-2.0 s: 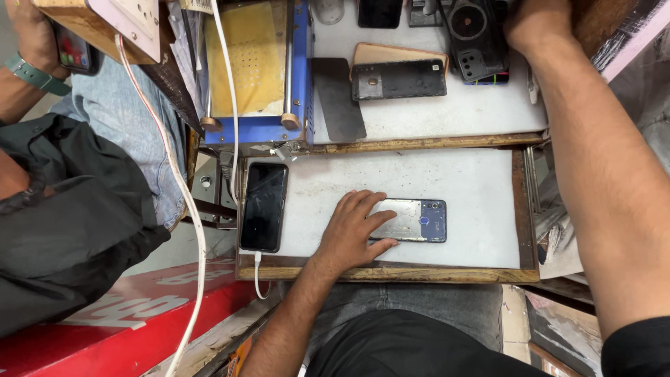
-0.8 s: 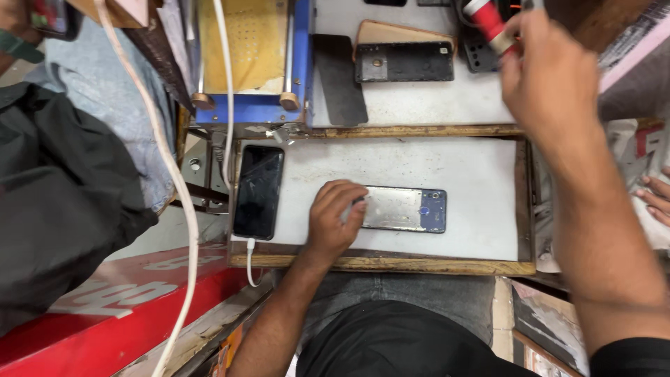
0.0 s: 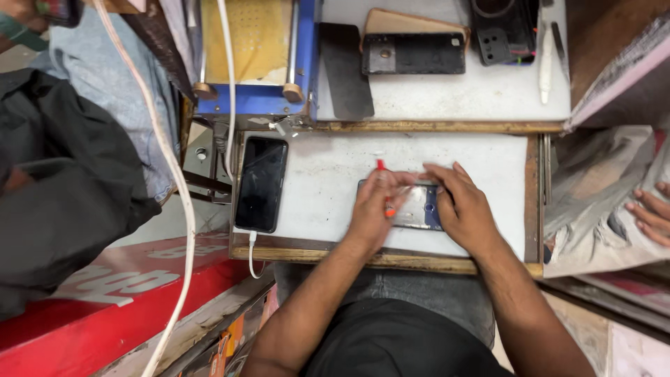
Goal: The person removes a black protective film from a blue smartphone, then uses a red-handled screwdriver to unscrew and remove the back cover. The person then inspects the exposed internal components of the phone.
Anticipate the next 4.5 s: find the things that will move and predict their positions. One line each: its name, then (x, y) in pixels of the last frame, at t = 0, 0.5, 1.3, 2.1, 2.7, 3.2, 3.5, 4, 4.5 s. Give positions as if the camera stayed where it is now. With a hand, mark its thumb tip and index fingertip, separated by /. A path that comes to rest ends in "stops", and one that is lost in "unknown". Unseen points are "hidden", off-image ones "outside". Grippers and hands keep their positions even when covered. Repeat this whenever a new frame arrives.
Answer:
red-handled screwdriver: (384, 186) (306, 191) (337, 191) (339, 196) hidden hidden hidden hidden (338, 184)
left hand: (380, 176)/(395, 180) (304, 187)/(304, 184) (350, 189)/(332, 172) (350, 193)/(336, 185) (365, 192)/(355, 183) (361, 188)/(367, 171) (362, 186)/(357, 174) (362, 187)/(362, 165) (352, 186)/(339, 162)
right hand: (439, 189)/(426, 164) (390, 235)/(390, 193) (397, 214)/(394, 194) (388, 237)/(388, 196) (391, 223)/(390, 195) (368, 197)/(370, 189) (365, 197)/(369, 190) (366, 195)/(368, 189) (363, 201)/(365, 183)

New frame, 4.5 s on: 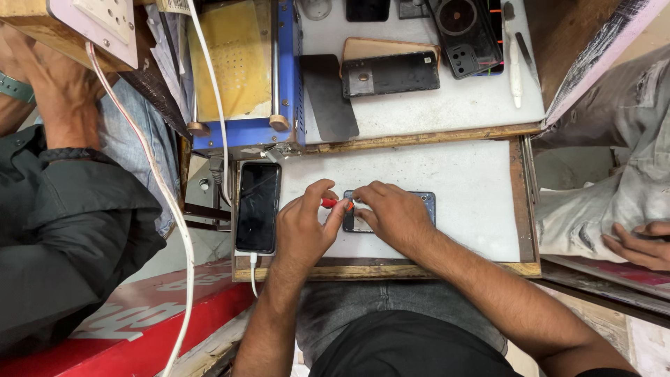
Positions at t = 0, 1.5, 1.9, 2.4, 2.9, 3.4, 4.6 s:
red-handled screwdriver: (332, 203) hidden (353, 190) (346, 184) (344, 180) (342, 179) (330, 201)
left hand: (346, 204)/(330, 182) (357, 188)/(350, 166) (356, 188)/(355, 171) (351, 188)/(351, 167) (355, 183)/(349, 164) (355, 184)/(343, 163) (342, 203)/(326, 184)
right hand: (358, 216)/(359, 199) (384, 185)/(391, 184) (383, 182)/(395, 188) (378, 185)/(390, 187) (375, 189)/(387, 187) (372, 195)/(378, 191) (358, 188)/(359, 183)

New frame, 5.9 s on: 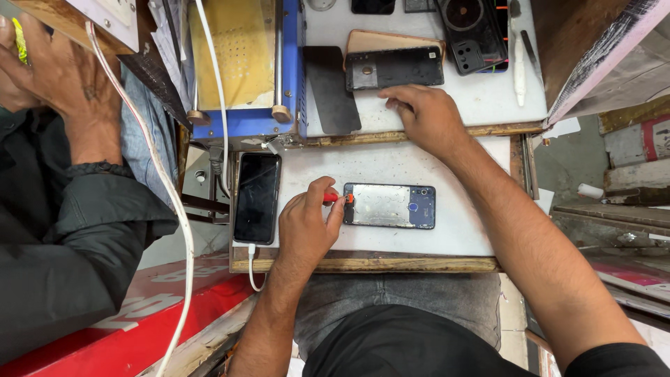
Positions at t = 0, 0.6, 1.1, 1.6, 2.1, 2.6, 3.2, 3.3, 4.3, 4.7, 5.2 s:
red-handled screwdriver: (333, 197) (329, 209) (330, 211) (349, 204) hidden hidden (329, 206) (329, 211) (335, 222) (334, 222) (323, 224)
left hand: (342, 201)/(330, 181) (339, 210)/(324, 186) (340, 211)/(328, 190) (349, 209)/(350, 190) (350, 204)/(346, 191) (351, 204)/(345, 188) (338, 207)/(330, 189) (339, 213)/(331, 195) (346, 223)/(336, 206) (344, 222)/(334, 207) (336, 224)/(325, 210)
right hand: (394, 103)/(380, 92) (422, 163)/(424, 160) (429, 157)/(432, 178) (385, 202)/(386, 195) (366, 217)/(365, 204) (364, 213)/(361, 205) (356, 213)/(356, 207) (359, 215)/(356, 208) (365, 210)/(359, 200) (361, 211)/(359, 204) (357, 214)/(361, 207)

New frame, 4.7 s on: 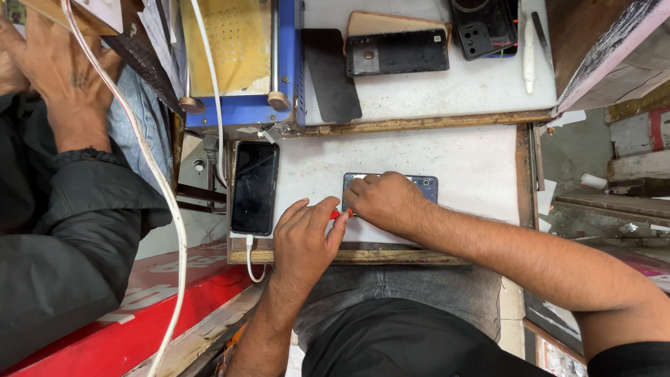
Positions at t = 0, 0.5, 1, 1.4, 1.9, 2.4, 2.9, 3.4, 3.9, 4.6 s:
red-handled screwdriver: (335, 215) (324, 216) (309, 210) (308, 213) (328, 217) (329, 216) (340, 214) (351, 212) stops
left hand: (345, 214)/(335, 199) (337, 216)/(326, 202) (322, 209)/(307, 194) (319, 213)/(305, 198) (338, 217)/(327, 202) (339, 217)/(329, 202) (355, 220)/(352, 204) (349, 220)/(350, 203) (348, 222)/(350, 206) (350, 217)/(345, 204)
right hand: (362, 202)/(361, 195) (359, 206)/(362, 199) (360, 202)/(358, 193) (364, 198)/(357, 188) (421, 54)/(423, 51) (426, 64)/(420, 61) (447, 98)/(435, 96) (411, 73)/(416, 63) (415, 73)/(418, 60) (402, 89)/(394, 78)

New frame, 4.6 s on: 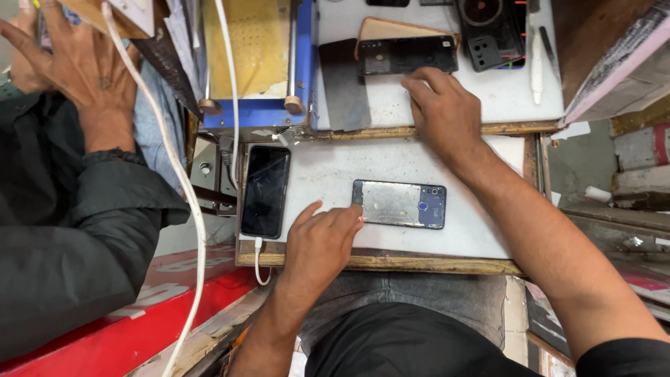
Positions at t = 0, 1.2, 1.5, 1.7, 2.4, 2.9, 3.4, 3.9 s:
red-handled screwdriver: (359, 218) (332, 220) (324, 221) (320, 221) (321, 219) (330, 224) (335, 223) hidden
left hand: (359, 221)/(354, 208) (346, 220)/(332, 202) (338, 220)/(324, 204) (335, 220)/(320, 204) (335, 219)/(320, 203) (344, 224)/(330, 210) (348, 224)/(334, 211) (350, 228)/(361, 215)
right hand: (412, 98)/(405, 86) (365, 228)/(365, 219) (370, 234)/(368, 227) (371, 234)/(369, 228) (372, 225)/(370, 217) (416, 108)/(420, 103) (439, 79)/(435, 75) (439, 123)/(429, 121)

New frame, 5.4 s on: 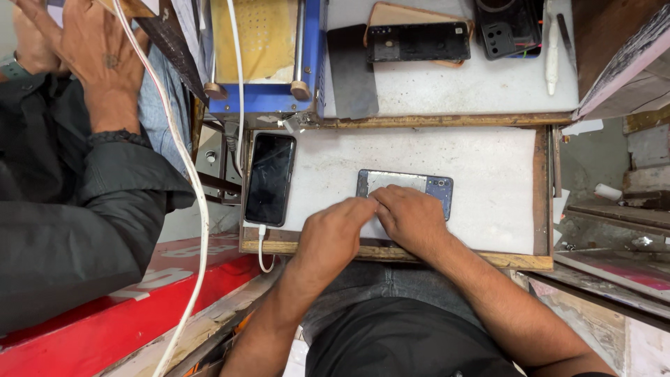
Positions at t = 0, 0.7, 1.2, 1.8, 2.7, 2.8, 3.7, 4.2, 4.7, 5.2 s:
red-handled screwdriver: hidden hidden hidden (326, 209) (328, 212) (336, 215) (344, 226) (341, 204) (332, 219) (330, 206)
blue smartphone with exposed silver back: (404, 195) (404, 195) (404, 195) (404, 195) (404, 195) (404, 195) (404, 195) (404, 195) (403, 196) (390, 191)
left hand: (364, 205)/(366, 195) (367, 202)/(356, 188) (361, 207)/(357, 190) (341, 207)/(323, 190) (339, 206)/(342, 198) (351, 210)/(348, 202) (359, 216)/(351, 209) (355, 210)/(348, 211) (345, 207)/(345, 198) (344, 205)/(322, 169)
right hand: (376, 207)/(377, 199) (377, 210)/(376, 202) (375, 215)/(376, 207) (360, 219)/(361, 209) (455, 122)/(452, 131) (452, 143)/(456, 158) (424, 181)/(425, 179) (423, 177)/(424, 177) (427, 212)/(426, 174) (417, 225)/(416, 188)

